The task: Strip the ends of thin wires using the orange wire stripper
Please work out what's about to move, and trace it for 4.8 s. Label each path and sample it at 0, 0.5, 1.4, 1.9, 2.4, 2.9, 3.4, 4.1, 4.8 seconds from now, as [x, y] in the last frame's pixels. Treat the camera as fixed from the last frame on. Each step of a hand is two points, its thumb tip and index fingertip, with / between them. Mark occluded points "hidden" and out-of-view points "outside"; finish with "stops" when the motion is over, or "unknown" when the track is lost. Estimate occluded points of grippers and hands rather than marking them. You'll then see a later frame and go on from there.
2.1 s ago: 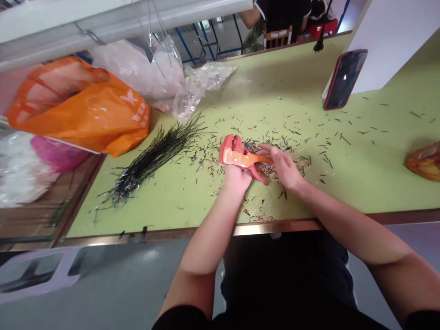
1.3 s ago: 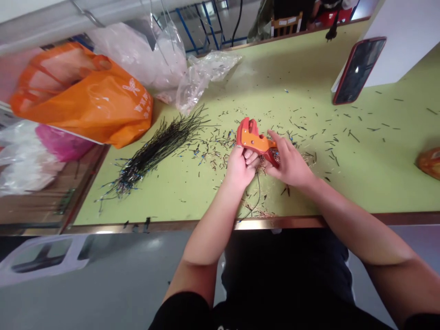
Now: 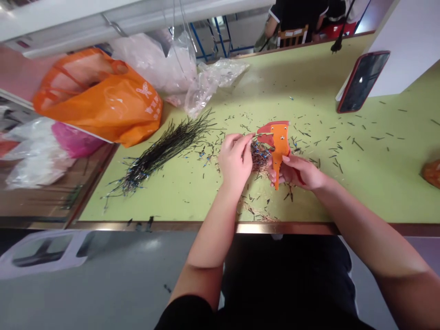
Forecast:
orange wire stripper: [279, 147] [278, 148] [279, 147] [281, 147] [328, 122] [293, 144] [289, 146] [282, 146] [287, 144]
thin black wire: [256, 136] [255, 138] [254, 139] [255, 139] [264, 144] [274, 149] [271, 149] [273, 151] [274, 153]
right hand: [281, 157]/[271, 166] [278, 155]/[271, 168] [281, 152]/[275, 173] [283, 153]/[278, 177] [328, 126]/[303, 143] [299, 151]/[270, 163] [286, 160]/[270, 165] [267, 162]/[275, 170] [272, 160]/[272, 167]

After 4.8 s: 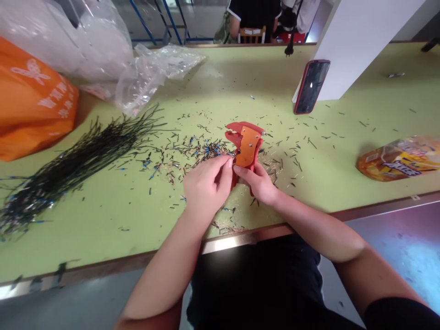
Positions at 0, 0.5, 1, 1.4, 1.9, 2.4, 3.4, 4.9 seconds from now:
orange wire stripper: [247, 148] [245, 149] [245, 150] [261, 143] [245, 152] [249, 150] hidden [240, 158]
thin black wire: [233, 158] [231, 158] [229, 157] [220, 152] [223, 155] [231, 156] [238, 160] [213, 149]
left hand: [230, 163]/[235, 160] [229, 162]/[232, 162] [225, 161]/[229, 158] [215, 154]/[219, 154] [219, 157]/[223, 156] [226, 161]/[231, 162] [231, 167]/[237, 168] [206, 150]/[213, 158]
right hand: [231, 167]/[233, 173] [234, 165]/[230, 172] [231, 176]/[235, 175] [250, 160]/[239, 162] [237, 169]/[229, 172] [240, 166]/[232, 169] unknown

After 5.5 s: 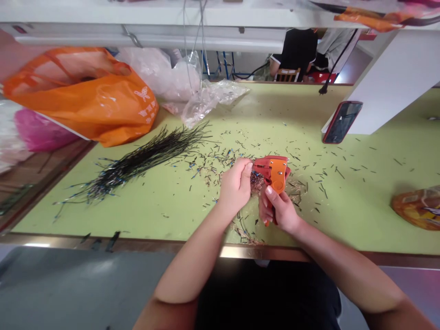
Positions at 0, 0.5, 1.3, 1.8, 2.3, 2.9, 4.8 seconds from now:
orange wire stripper: [277, 178] [274, 176] [274, 177] [275, 177] [277, 175] [294, 171] hidden
thin black wire: [254, 164] [253, 163] [251, 162] [252, 162] [251, 161] [259, 167] [270, 175]
left hand: [250, 163]/[253, 171] [249, 162]/[251, 170] [247, 160]/[250, 170] [248, 161]/[251, 170] [247, 160]/[251, 168] [255, 169]/[258, 169] [264, 177]/[268, 180]
right hand: [267, 186]/[267, 205] [277, 181]/[262, 201] [279, 180]/[259, 199] [272, 180]/[263, 202] [276, 181]/[266, 201] [291, 179]/[270, 184] unknown

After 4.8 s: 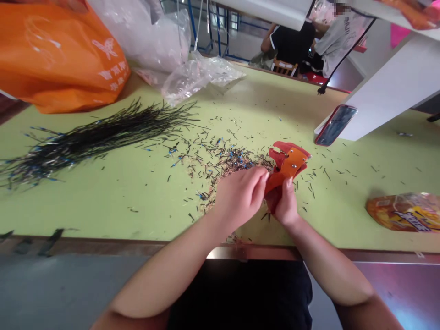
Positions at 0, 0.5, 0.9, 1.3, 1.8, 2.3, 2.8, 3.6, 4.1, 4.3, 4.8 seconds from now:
orange wire stripper: hidden [280, 169] [276, 170] [274, 170] [274, 171] [277, 172] [314, 162] [287, 167] [289, 168] [290, 168] [277, 170]
thin black wire: [269, 172] [250, 152] [253, 153] [252, 153] [251, 156] [251, 154] [237, 147] [271, 172] [273, 174] [274, 175] [247, 153]
left hand: [262, 174]/[266, 178] [247, 155]/[246, 155] [247, 157]/[251, 155] [247, 158]/[249, 155] [245, 157]/[247, 155] [248, 157]/[251, 163] [232, 146]/[236, 150] [265, 177]/[267, 178] [266, 178]/[268, 181] [268, 179]/[269, 181] [245, 155]/[244, 156]

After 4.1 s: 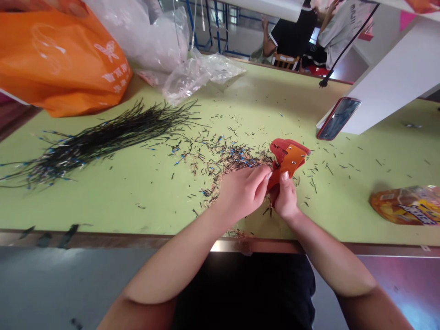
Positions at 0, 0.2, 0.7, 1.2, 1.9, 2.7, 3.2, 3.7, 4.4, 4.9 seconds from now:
orange wire stripper: [289, 163] [289, 163] [276, 165] [271, 168] [271, 168] [293, 166] [286, 165] [281, 164] [284, 162] [287, 162]
thin black wire: [272, 170] [273, 171] [246, 149] [249, 151] [250, 153] [228, 142] [263, 162] [268, 164] [269, 165] [272, 168]
left hand: [266, 174]/[268, 176] [267, 174]/[269, 177] [244, 151]/[243, 152] [243, 152]/[246, 153] [243, 153]/[245, 154] [219, 136]/[223, 144] [258, 162]/[259, 164] [262, 168]/[264, 168] [263, 169]/[264, 171] [266, 172]/[267, 175]
right hand: [285, 171]/[268, 179] [285, 170]/[271, 186] [288, 166]/[259, 185] [283, 168]/[256, 188] [274, 169]/[259, 190] [294, 171]/[276, 187] [289, 171]/[261, 177] [283, 174]/[258, 173] [276, 172]/[262, 168] [283, 169]/[265, 173]

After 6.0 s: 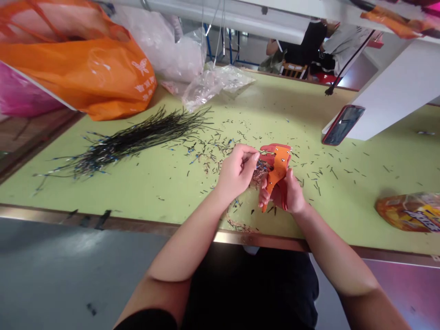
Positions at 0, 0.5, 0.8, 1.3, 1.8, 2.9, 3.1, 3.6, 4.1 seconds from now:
orange wire stripper: [279, 167] [280, 167] [279, 168] [279, 167] [277, 167] [297, 164] [286, 165] stops
thin black wire: [261, 152] [260, 151] [261, 153] [258, 152] [257, 154] [259, 153] [270, 164] [273, 167] [269, 164]
left hand: [258, 155]/[256, 156] [254, 153]/[257, 152] [256, 153]/[257, 155] [251, 153]/[255, 149] [251, 154]/[255, 151] [255, 156]/[258, 157] [264, 166]/[265, 170] [269, 172]/[267, 179] [264, 168]/[263, 175]
right hand: [291, 166]/[264, 186] [290, 165]/[264, 185] [291, 166]/[265, 186] [289, 166]/[265, 185] [277, 169]/[268, 190] [295, 170]/[271, 175] [289, 172]/[267, 176] [289, 171]/[267, 171] [270, 175]/[260, 171]

